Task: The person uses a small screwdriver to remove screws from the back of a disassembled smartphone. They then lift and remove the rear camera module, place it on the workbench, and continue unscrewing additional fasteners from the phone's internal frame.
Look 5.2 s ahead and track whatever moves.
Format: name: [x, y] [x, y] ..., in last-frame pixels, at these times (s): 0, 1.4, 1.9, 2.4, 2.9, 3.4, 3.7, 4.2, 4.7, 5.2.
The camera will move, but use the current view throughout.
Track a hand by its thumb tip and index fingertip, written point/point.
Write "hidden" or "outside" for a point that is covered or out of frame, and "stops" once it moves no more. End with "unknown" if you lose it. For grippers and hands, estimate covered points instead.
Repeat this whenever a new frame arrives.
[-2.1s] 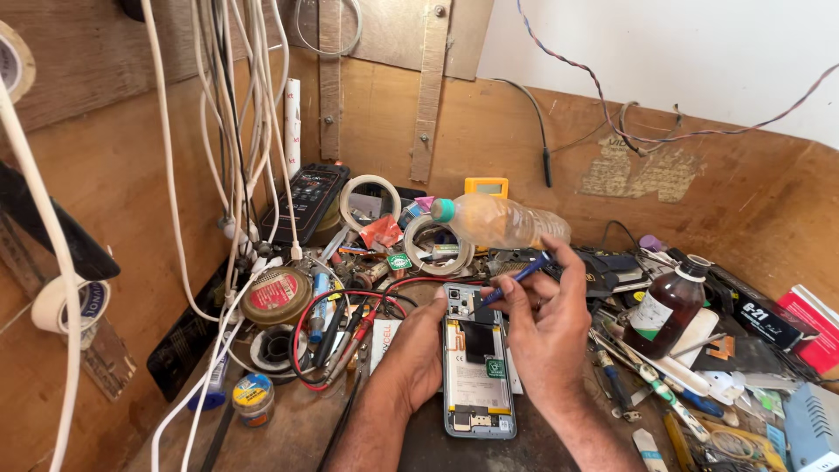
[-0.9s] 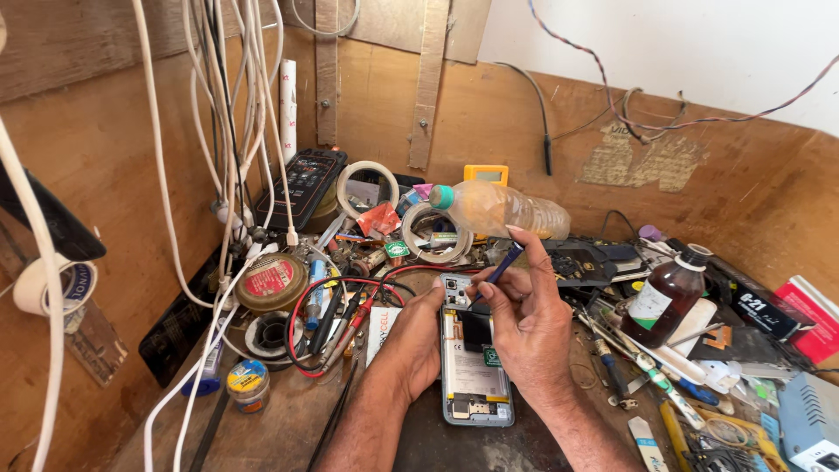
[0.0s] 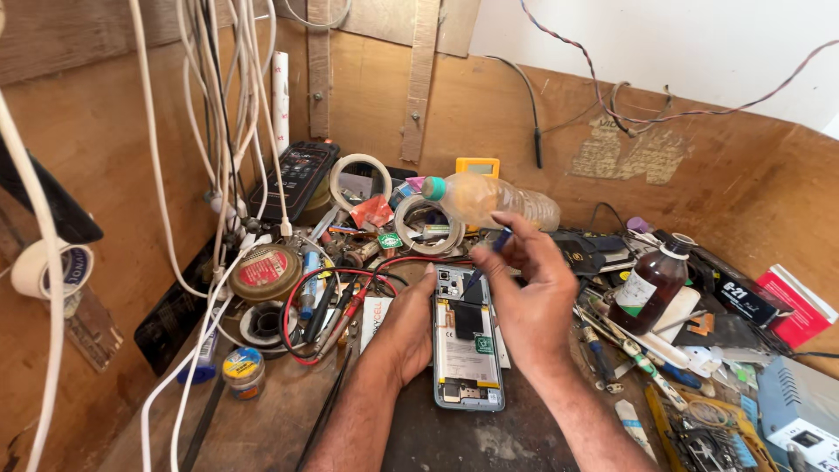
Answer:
blue precision screwdriver: [490, 256] [474, 286] [464, 294] [553, 301] [592, 343] [586, 242] [571, 236] [547, 258] [532, 263] [526, 269]
smartphone with back cover removed: [467, 338] [463, 342] [465, 349] [480, 348] [498, 360] [496, 323] [492, 314] [482, 324] [478, 331] [475, 339]
left hand: [432, 271]/[467, 277] [425, 271]/[456, 280] [430, 281]/[460, 288] [445, 280]/[477, 288] [462, 287]/[492, 294] [465, 253]/[500, 267] [460, 245]/[499, 259] [454, 259]/[486, 270] [448, 264]/[481, 273] [444, 271]/[478, 282]
right hand: [485, 251]/[499, 213] [459, 303]/[469, 297] [463, 310]/[475, 304] [531, 314]/[544, 317] [578, 355]/[591, 356] [585, 239]/[583, 228] [574, 233]/[602, 201] [549, 255]/[573, 222] [522, 270]/[551, 224] [519, 273]/[544, 231]

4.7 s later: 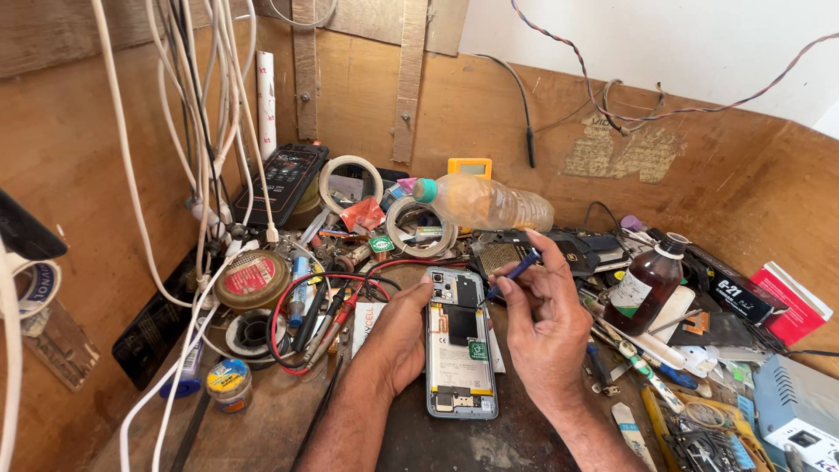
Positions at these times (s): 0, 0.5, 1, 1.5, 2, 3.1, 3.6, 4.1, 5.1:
blue precision screwdriver: [513, 274] [506, 281] [505, 289] [493, 287] [503, 283] [482, 310] [468, 313] [521, 340] [590, 284]
smartphone with back cover removed: [460, 344] [457, 353] [453, 358] [449, 356] [451, 353] [448, 351] [447, 356] [456, 368] [463, 347]
left hand: [428, 274]/[463, 283] [423, 282]/[459, 292] [422, 290]/[456, 300] [420, 293]/[451, 300] [422, 288]/[456, 296] [419, 290]/[445, 294] [419, 297]/[443, 300] [426, 308]/[453, 315] [440, 287]/[462, 293]
right hand: [503, 281]/[530, 232] [499, 285]/[524, 240] [506, 281]/[524, 242] [488, 287]/[507, 247] [501, 282]/[522, 237] [469, 318]/[479, 312] [467, 327]/[474, 319] [509, 351]/[519, 349] [580, 294]/[581, 300]

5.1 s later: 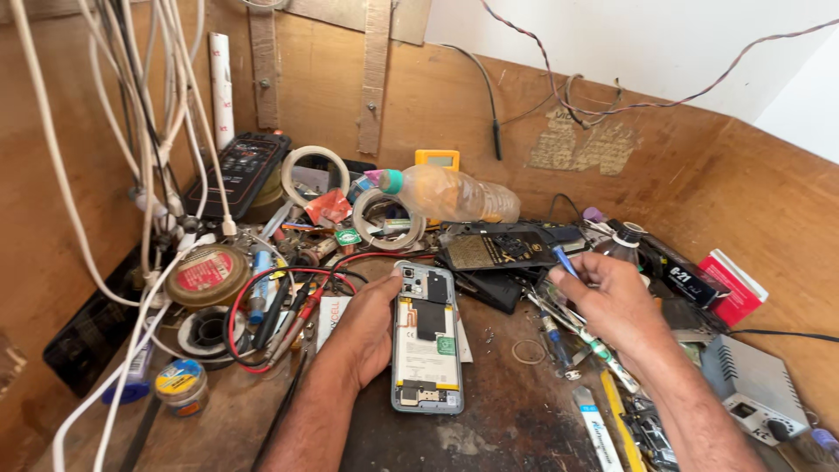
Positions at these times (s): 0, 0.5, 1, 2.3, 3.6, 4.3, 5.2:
blue precision screwdriver: [566, 264] [608, 279] [497, 252] [400, 262] [409, 273] [401, 307] [395, 313]
smartphone with back cover removed: [426, 338] [448, 339] [440, 333] [398, 339] [406, 354] [407, 360] [414, 365]
left hand: [399, 271]/[425, 277] [419, 272]/[449, 283] [411, 267]/[444, 275] [358, 268]/[404, 272] [363, 280]/[409, 284] [364, 285]/[406, 297] [370, 291]/[408, 298]
right hand: [556, 275]/[556, 282] [603, 297]/[591, 293] [490, 254]/[505, 228] [386, 279]/[408, 231] [410, 281]/[423, 228] [387, 321]/[396, 310] [393, 327]/[399, 317]

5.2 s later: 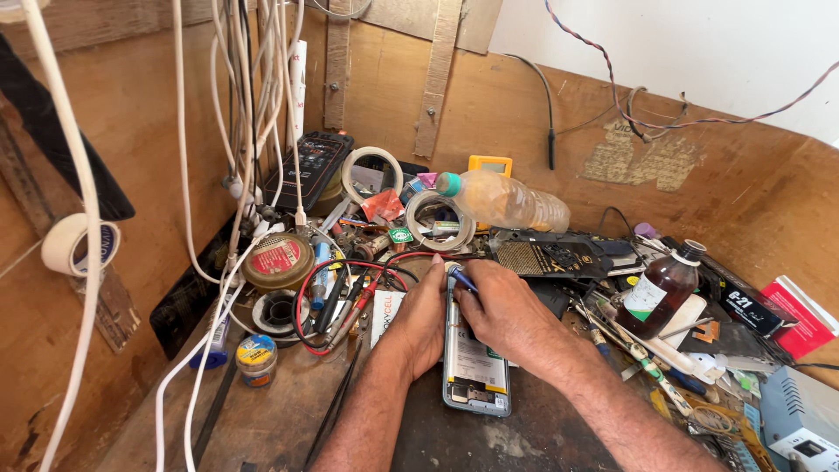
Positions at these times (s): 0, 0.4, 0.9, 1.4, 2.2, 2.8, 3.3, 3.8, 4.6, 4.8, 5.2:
blue precision screwdriver: [464, 281] [455, 281] [455, 289] [476, 279] [505, 282] [528, 277] [516, 281] [514, 285] [504, 283] [500, 282] [510, 277]
smartphone with back cover removed: [477, 341] [475, 340] [480, 350] [488, 346] [495, 351] [486, 355] stops
left hand: [437, 259]/[475, 271] [439, 264]/[471, 271] [459, 277]/[478, 282] [457, 274]/[487, 280] [482, 290]/[498, 287] [465, 292]/[487, 295] [466, 294]/[492, 291] [467, 295]/[490, 290] [468, 299]/[487, 295] stops
right hand: [461, 295]/[468, 286] [462, 300]/[470, 285] [471, 310]/[471, 291] [475, 296]/[485, 288] [495, 290]/[501, 277] [526, 276]/[533, 255] [510, 284]/[533, 251] [507, 286]/[530, 254] [499, 286]/[518, 239] [491, 276]/[509, 236] [509, 277]/[528, 229]

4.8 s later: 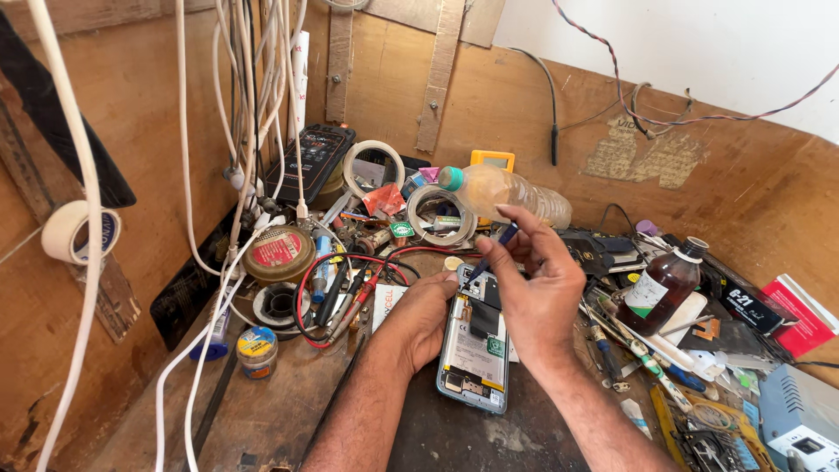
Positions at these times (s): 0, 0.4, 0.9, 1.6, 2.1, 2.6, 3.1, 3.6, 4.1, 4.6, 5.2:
blue precision screwdriver: [492, 253] [502, 247] [493, 271] [473, 280] [474, 274] [542, 332] [551, 272] [523, 248] [503, 260] [499, 260] [495, 254]
smartphone with back cover removed: [476, 340] [475, 341] [480, 343] [477, 343] [477, 341] [472, 348] [465, 351] [468, 354] stops
left hand: [458, 279]/[478, 276] [455, 279]/[477, 278] [456, 278]/[474, 278] [456, 282]/[478, 278] [458, 281]/[476, 280] [456, 284]/[474, 281] [458, 287]/[473, 284] [462, 297]/[478, 288] stops
right hand: [482, 246]/[502, 204] [500, 248]/[522, 195] [473, 289]/[483, 279] [469, 295]/[471, 277] [479, 289]/[487, 275] [530, 345]/[540, 338] [546, 277]/[534, 273] [519, 245]/[528, 232] [500, 257]/[519, 230] [493, 257]/[513, 226] [478, 264]/[505, 221]

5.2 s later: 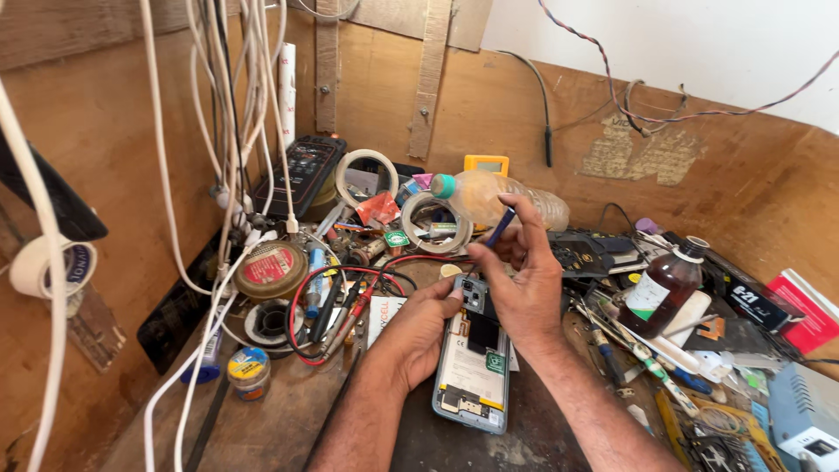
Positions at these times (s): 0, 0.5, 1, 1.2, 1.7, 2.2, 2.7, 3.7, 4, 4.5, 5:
blue precision screwdriver: [494, 237] [502, 241] [501, 243] [501, 242] [503, 244] [504, 238] [500, 239] [507, 241] [509, 242] [505, 272] [492, 273]
right hand: [475, 250]/[505, 197] [488, 254]/[511, 207] [485, 257]/[510, 204] [477, 258]/[508, 205] [487, 259]/[515, 205] [487, 249]/[511, 201] [492, 238]/[508, 197] [498, 248]/[521, 193] [502, 248]/[528, 190] [489, 283]/[499, 275] [482, 285]/[494, 276]

